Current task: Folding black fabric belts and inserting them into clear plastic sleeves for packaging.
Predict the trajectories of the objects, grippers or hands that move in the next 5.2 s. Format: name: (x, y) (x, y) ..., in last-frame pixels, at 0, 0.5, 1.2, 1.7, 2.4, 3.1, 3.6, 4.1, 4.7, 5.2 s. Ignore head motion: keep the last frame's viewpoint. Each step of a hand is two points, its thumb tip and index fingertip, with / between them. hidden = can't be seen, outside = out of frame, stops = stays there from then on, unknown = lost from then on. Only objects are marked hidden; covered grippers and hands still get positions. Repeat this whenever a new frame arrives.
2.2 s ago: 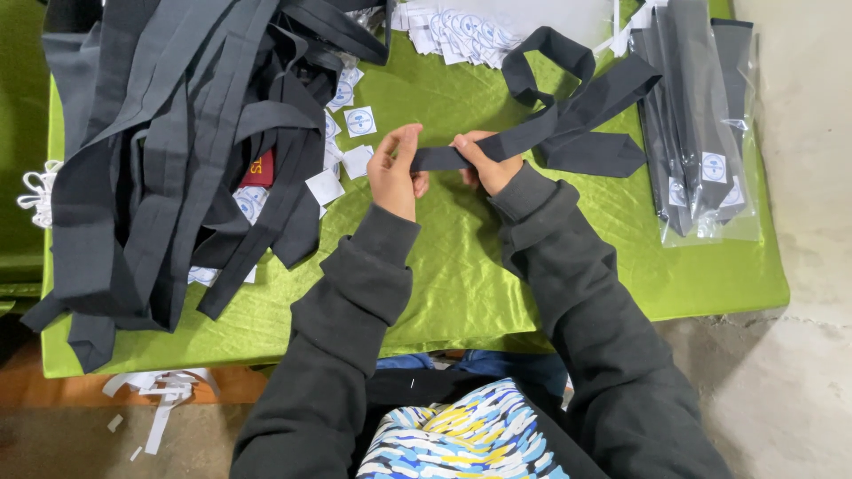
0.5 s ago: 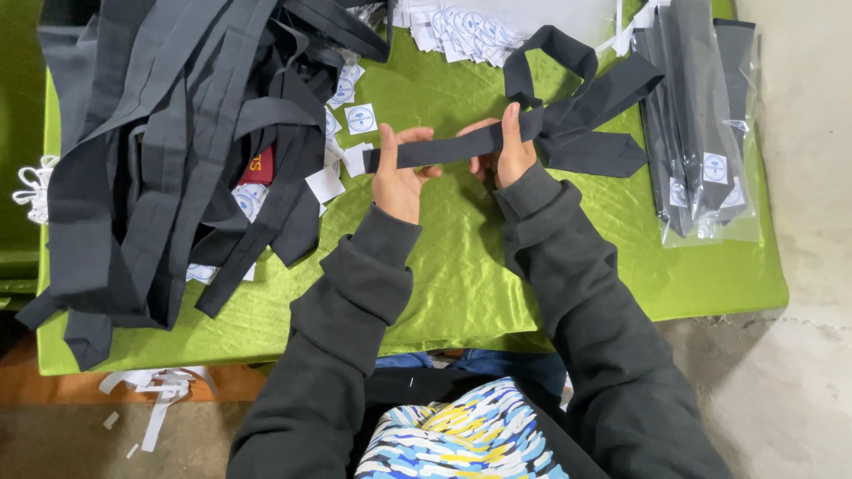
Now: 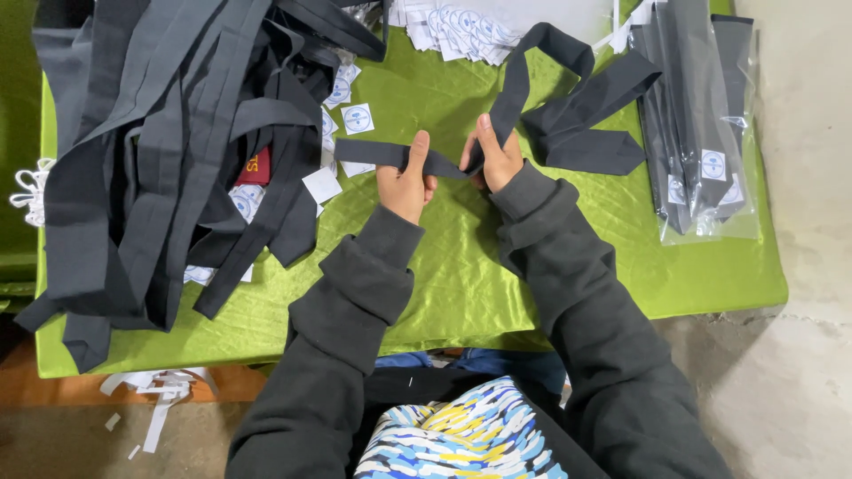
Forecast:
black fabric belt with a pointed end: (514, 96) (507, 97) (514, 123) (500, 120) (508, 130) (487, 135) (467, 134) (450, 147) (454, 156) (443, 147)
left hand: (423, 136)/(437, 167) (455, 148)/(438, 132) (420, 146)/(407, 116) (445, 153)/(442, 134) (433, 143)/(449, 154) (429, 135)/(438, 136) (448, 146)/(451, 154) (453, 157)/(452, 169) (445, 161)/(445, 167) (433, 154)/(444, 164)
right hand: (486, 116)/(460, 160) (464, 131)/(466, 154) (473, 125)/(469, 112) (458, 134)/(447, 125) (476, 124)/(461, 146) (450, 135)/(459, 172) (447, 141)/(448, 156) (457, 136)/(456, 171) (458, 134)/(456, 153) (459, 140)/(453, 163)

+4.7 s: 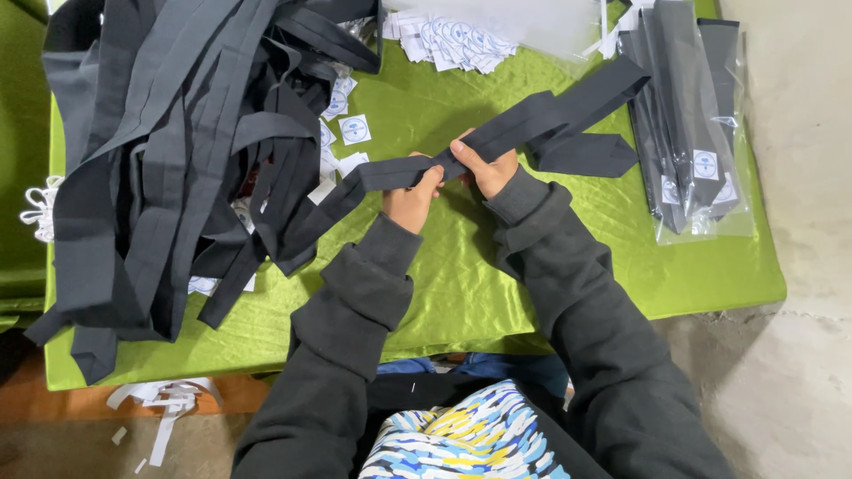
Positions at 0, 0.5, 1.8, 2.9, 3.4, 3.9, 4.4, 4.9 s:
black fabric belt with a pointed end: (450, 161) (439, 153) (432, 152) (430, 160) (446, 165) (443, 148) (437, 148) (429, 158)
left hand: (441, 167)/(441, 173) (429, 160)/(440, 170) (420, 148)/(410, 132) (420, 170)/(368, 120) (429, 148)/(445, 133) (423, 149)/(413, 132) (379, 138)/(426, 154) (391, 137)/(438, 151)
right hand: (453, 140)/(452, 159) (454, 146)/(449, 168) (452, 142)/(451, 166) (477, 135)/(462, 98) (469, 130)/(431, 134) (469, 122)/(456, 127) (493, 114)/(454, 157) (456, 134)/(460, 146)

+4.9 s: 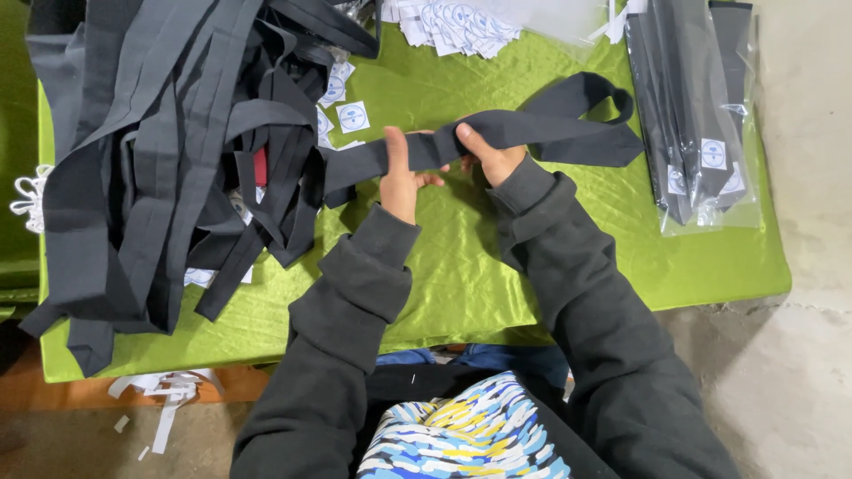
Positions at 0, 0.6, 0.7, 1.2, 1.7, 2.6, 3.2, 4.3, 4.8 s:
black fabric belt with a pointed end: (429, 149) (426, 146) (424, 152) (430, 140) (423, 134) (422, 140) (394, 135) (364, 148) (374, 147)
left hand: (389, 128)/(438, 142) (405, 139)/(427, 138) (428, 141)/(449, 154) (406, 132)/(437, 143) (442, 140)/(421, 127) (390, 127)/(421, 129) (438, 137)/(438, 136) (403, 125)/(415, 116) (421, 141)/(425, 151)
right hand: (457, 124)/(460, 136) (490, 103)/(453, 115) (502, 99)/(454, 107) (456, 120)/(457, 121) (460, 137)/(429, 112) (454, 126)/(454, 149) (445, 130)/(456, 109) (469, 116)/(470, 113) (466, 122)/(463, 118)

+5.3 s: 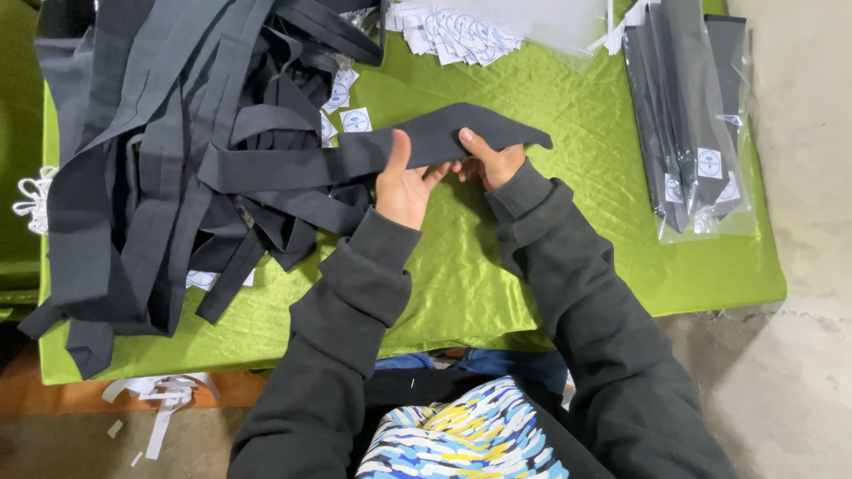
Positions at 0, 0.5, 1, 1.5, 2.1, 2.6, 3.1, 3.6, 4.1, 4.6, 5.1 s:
black fabric belt with a pointed end: (362, 154) (365, 152) (366, 151) (356, 153) (336, 149) (348, 145) (349, 129) (395, 139) (450, 129) (457, 156) (485, 169)
left hand: (401, 130)/(428, 130) (427, 138)/(414, 127) (431, 143)/(377, 141) (395, 134)/(365, 133) (350, 133)/(360, 115) (375, 144)/(372, 128) (370, 130)/(363, 101) (426, 144)/(428, 111) (464, 188)/(466, 193) (452, 157)/(438, 135) (470, 163)/(476, 161)
right hand: (461, 129)/(461, 131) (455, 113)/(478, 121) (461, 126)/(462, 134) (511, 108)/(481, 141) (546, 106)/(565, 63) (467, 144)/(462, 139) (457, 145)/(482, 177) (449, 156)/(456, 166) (455, 161)/(449, 138) (440, 179)/(440, 172) (429, 192)/(433, 168)

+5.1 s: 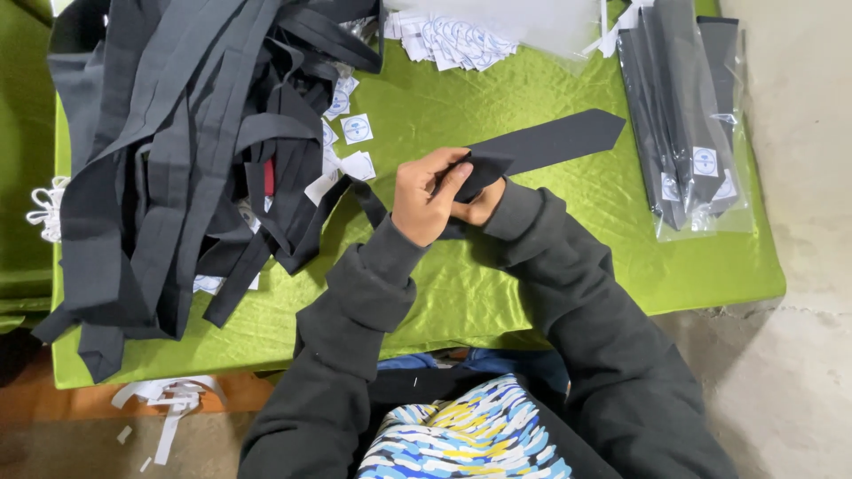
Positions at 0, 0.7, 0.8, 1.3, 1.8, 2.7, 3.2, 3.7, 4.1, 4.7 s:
black fabric belt with a pointed end: (482, 168) (432, 159) (423, 171) (440, 223) (392, 182) (386, 192) (385, 213) (380, 219) (425, 208) (426, 203)
left hand: (466, 162)/(472, 159) (333, 211)/(348, 223) (325, 207)/(337, 223) (413, 283)/(382, 300) (174, 277)/(114, 261) (164, 278)/(133, 269) (152, 285)/(134, 273) (176, 275)/(154, 264) (227, 267)/(209, 253) (217, 271)/(178, 255)
right hand: (428, 192)/(431, 169) (471, 156)/(466, 120) (466, 177)/(441, 143) (454, 173)/(445, 169) (617, 127)/(606, 89) (630, 108)/(621, 118) (539, 133)/(547, 115) (552, 84)/(562, 99) (715, 74)/(737, 74) (611, 99)/(631, 70)

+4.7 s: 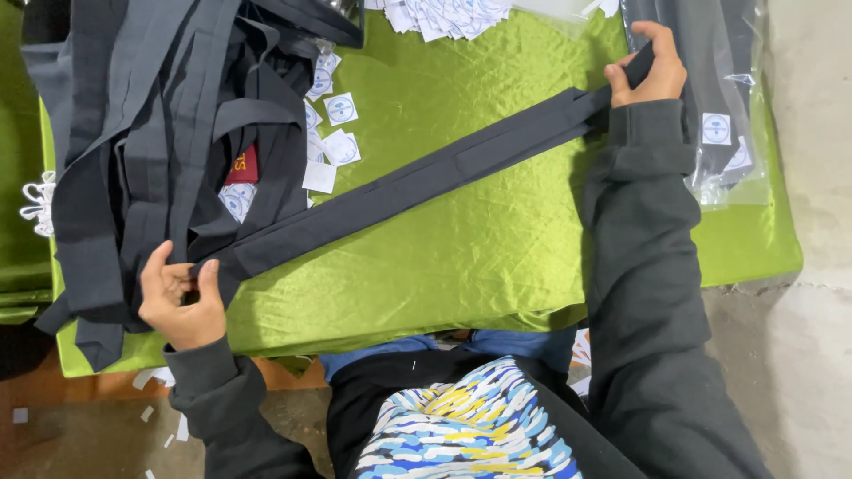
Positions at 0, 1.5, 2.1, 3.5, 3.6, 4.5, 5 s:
black fabric belt with a pointed end: (415, 182) (402, 179) (403, 183) stops
left hand: (207, 258)/(166, 244) (289, 254)/(247, 228) (286, 261)/(251, 241) (236, 273)/(238, 238) (222, 271)/(223, 244) (261, 286)/(235, 251) (402, 246)/(377, 202)
right hand: (615, 61)/(636, 26) (528, 91)/(544, 65) (538, 93)/(556, 73) (609, 62)/(616, 54) (583, 69)/(589, 64) (497, 127)/(487, 88) (494, 128)/(484, 88)

